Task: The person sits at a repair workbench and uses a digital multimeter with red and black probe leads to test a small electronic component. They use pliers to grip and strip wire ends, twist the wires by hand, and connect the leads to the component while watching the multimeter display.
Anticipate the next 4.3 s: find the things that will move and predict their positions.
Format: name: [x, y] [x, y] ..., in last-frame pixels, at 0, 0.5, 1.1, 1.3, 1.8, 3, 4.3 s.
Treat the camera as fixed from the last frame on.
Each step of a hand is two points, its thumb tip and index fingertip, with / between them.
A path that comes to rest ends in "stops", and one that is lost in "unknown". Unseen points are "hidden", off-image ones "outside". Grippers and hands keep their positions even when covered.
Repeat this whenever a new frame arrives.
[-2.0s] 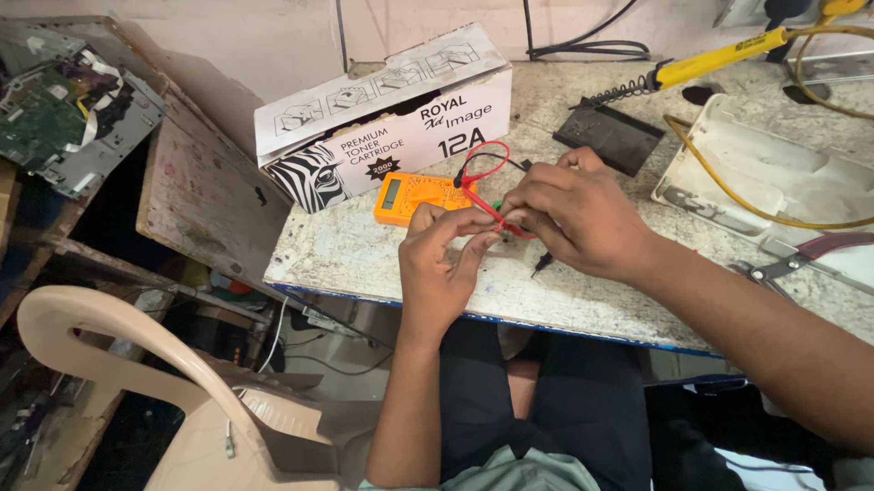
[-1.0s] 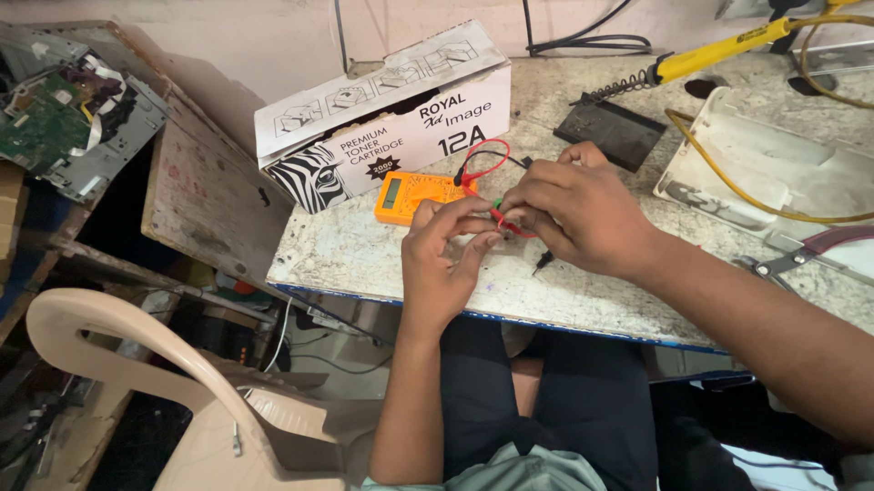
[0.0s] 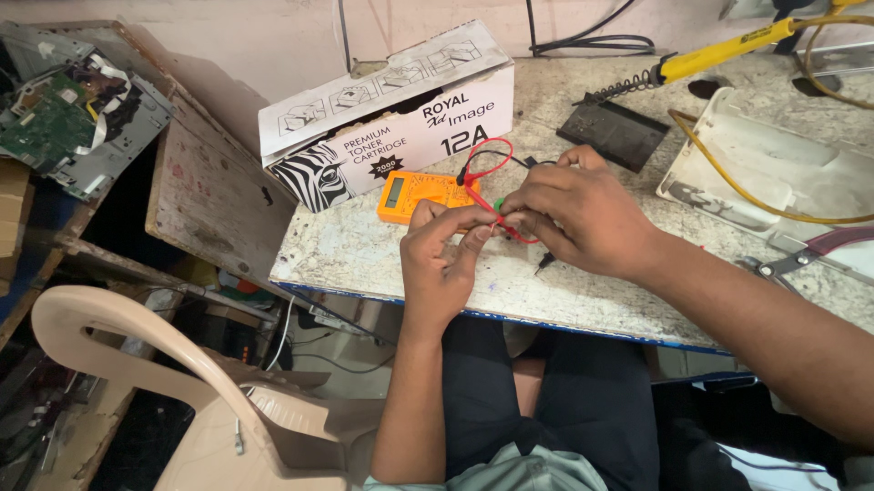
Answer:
right hand: [520, 225]/[509, 210] [512, 227]/[499, 208] [510, 237]/[507, 218] [507, 250]/[510, 220] [502, 248]/[510, 220] [511, 235]/[508, 223] [510, 248]/[510, 229]

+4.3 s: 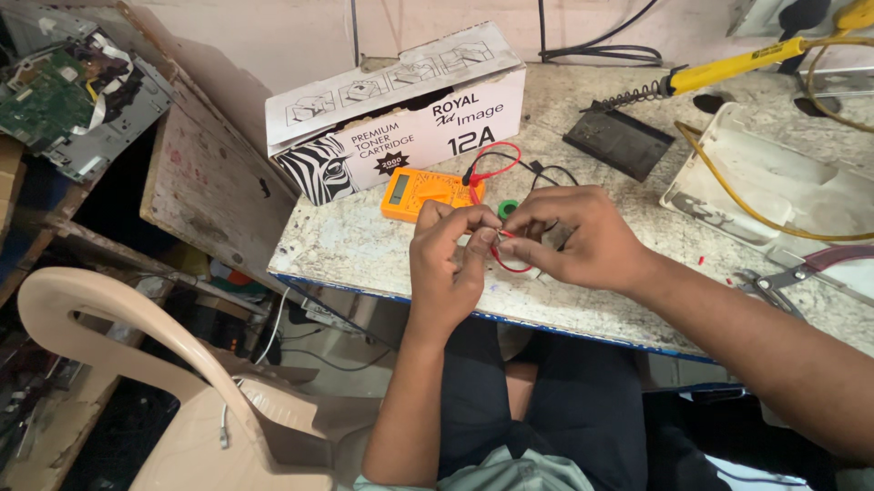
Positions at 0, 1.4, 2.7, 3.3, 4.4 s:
left hand: [492, 229]/[492, 220] [499, 237]/[502, 227] [495, 232]/[497, 227] [500, 235]/[497, 228] [505, 243]/[503, 237]

